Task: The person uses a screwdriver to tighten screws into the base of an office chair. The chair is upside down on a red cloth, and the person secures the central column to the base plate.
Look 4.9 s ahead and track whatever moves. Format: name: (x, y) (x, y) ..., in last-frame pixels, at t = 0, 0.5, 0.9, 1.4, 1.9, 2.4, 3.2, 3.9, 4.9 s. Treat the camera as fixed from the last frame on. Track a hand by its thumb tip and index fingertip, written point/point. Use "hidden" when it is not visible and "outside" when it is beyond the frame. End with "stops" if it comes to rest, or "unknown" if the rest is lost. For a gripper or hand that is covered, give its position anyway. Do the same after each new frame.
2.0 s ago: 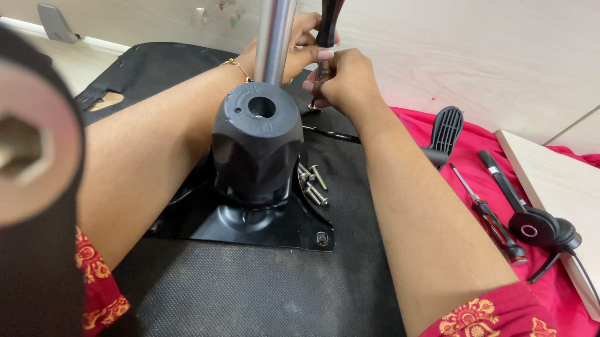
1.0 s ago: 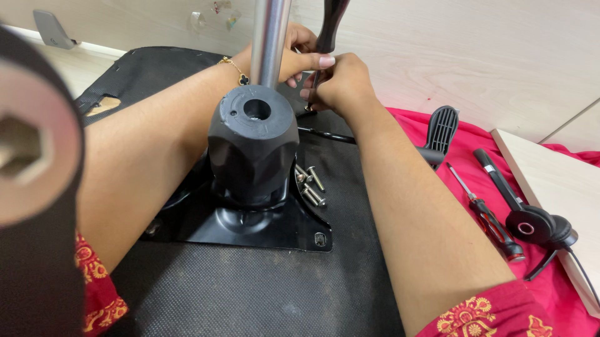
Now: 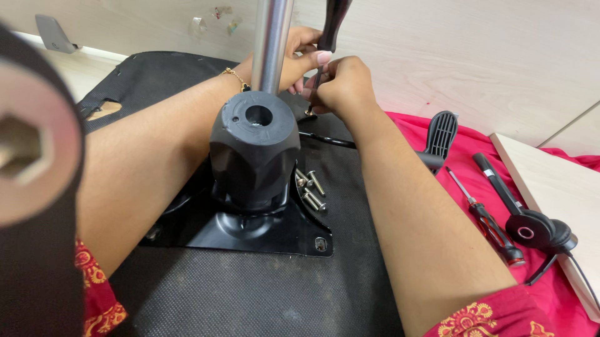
large black-handled screwdriver: (327, 41) (319, 34) (320, 34) (319, 36) (316, 35) (325, 41) (317, 37) (317, 40) (321, 41)
left hand: (328, 54)/(324, 32) (328, 44)/(322, 36) (325, 43)/(326, 34) (328, 50)/(314, 29) (325, 48)/(312, 26) (320, 48)/(328, 35) (320, 50)/(307, 24) (326, 54)/(319, 29) (324, 50)/(329, 34)

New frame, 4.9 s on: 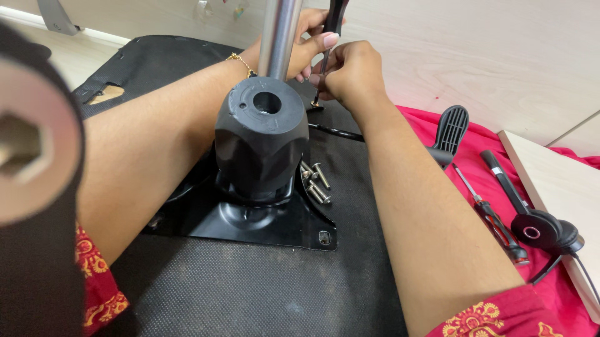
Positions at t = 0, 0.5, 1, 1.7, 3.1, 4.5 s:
left hand: (334, 38)/(339, 21) (333, 37)/(342, 28) (332, 28)/(351, 22) (320, 20)/(336, 31) (333, 37)/(322, 13) (330, 19)/(336, 26)

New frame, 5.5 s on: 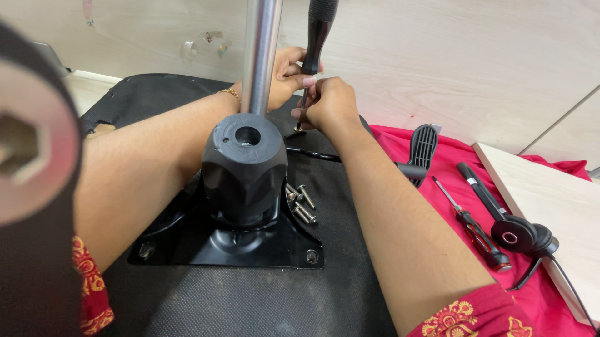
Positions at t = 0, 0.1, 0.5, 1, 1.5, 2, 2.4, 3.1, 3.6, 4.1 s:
large black-handled screwdriver: (310, 64) (312, 65) (317, 66) (312, 64) (311, 62) (312, 63) (312, 63) (291, 44) (200, 43) (89, 90)
left hand: (311, 80)/(319, 66) (314, 81)/(321, 68) (319, 81)/(327, 72) (314, 79)/(319, 69) (321, 80)/(310, 51) (319, 78)/(317, 76) (320, 77)/(322, 73) (298, 54)/(298, 55) (218, 57)/(220, 58) (134, 118)/(139, 125)
right hand: (298, 112)/(309, 107) (301, 107)/(311, 103) (297, 115)/(311, 109) (297, 113)/(310, 105) (298, 113)/(310, 112) (296, 115)/(308, 109) (293, 114)/(308, 111) (291, 111)/(301, 102) (301, 121)/(300, 119) (294, 173)/(298, 169)

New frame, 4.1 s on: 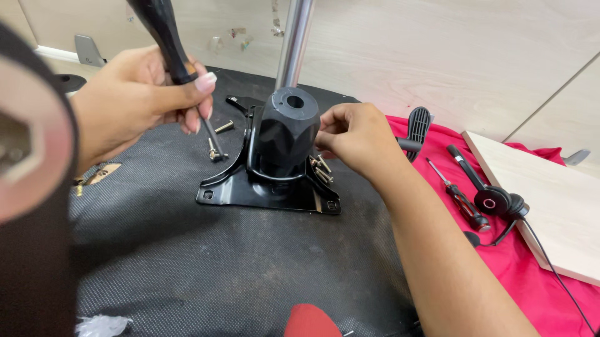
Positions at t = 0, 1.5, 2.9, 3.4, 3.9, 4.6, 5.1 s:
large black-handled screwdriver: (178, 64) (226, 113) (235, 125) (234, 124) (234, 124) (234, 123) (229, 124)
silver screw: (212, 148) (212, 167) (210, 204) hidden hidden (215, 205) hidden
left hand: (207, 85)/(207, 92) (209, 160)/(213, 152) (200, 194)/(211, 182) (199, 203)/(216, 189) (202, 203)/(216, 192) (199, 212)/(221, 196) (199, 211)/(219, 186)
right hand: (316, 135)/(319, 133) (215, 170)/(227, 164) (227, 173)/(231, 166) (224, 175)/(229, 168) (225, 175)/(228, 168) (226, 173)/(228, 164) (226, 172)/(226, 161)

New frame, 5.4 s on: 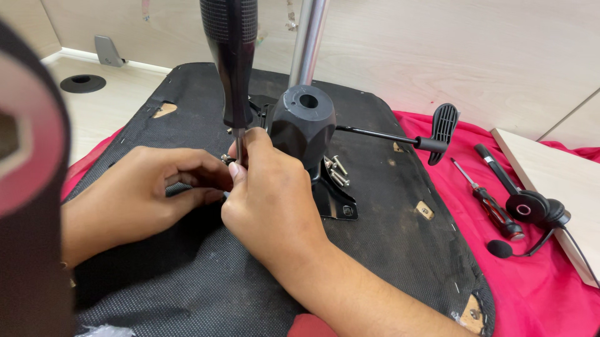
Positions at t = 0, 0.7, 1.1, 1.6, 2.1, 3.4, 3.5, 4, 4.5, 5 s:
left hand: (218, 198)/(232, 178) (215, 205)/(224, 177) (214, 200)/(222, 174) (212, 199)/(224, 181) (211, 204)/(233, 188) (216, 207)/(234, 183) (213, 204)/(221, 184) (217, 201)/(232, 177) (220, 199)/(237, 175) (222, 202)/(224, 177)

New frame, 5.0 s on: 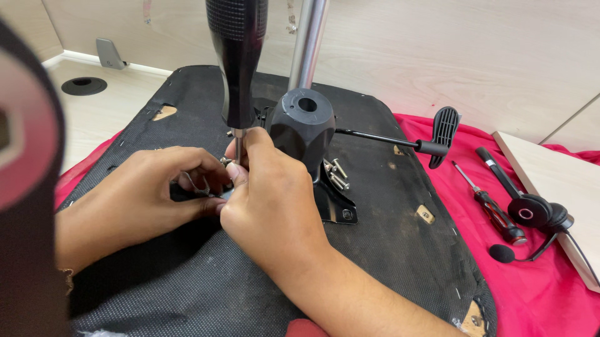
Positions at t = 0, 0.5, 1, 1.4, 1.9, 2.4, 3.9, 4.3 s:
large black-handled screwdriver: (238, 111) (237, 109) (240, 109) (240, 109) (243, 108) (244, 112) (222, 125) (221, 124)
left hand: (221, 204)/(223, 179) (213, 201)/(226, 181) (212, 206)/(236, 175) (211, 202)/(238, 173) (217, 205)/(242, 170) (221, 215)/(239, 175) (211, 201)/(235, 181) (214, 204)/(220, 185)
right hand: (233, 169)/(235, 157) (233, 165)/(231, 152) (238, 162)/(237, 150) (231, 166)/(232, 156) (235, 163)/(236, 149) (234, 167)/(234, 155) (221, 176)/(219, 165) (221, 177)/(219, 166)

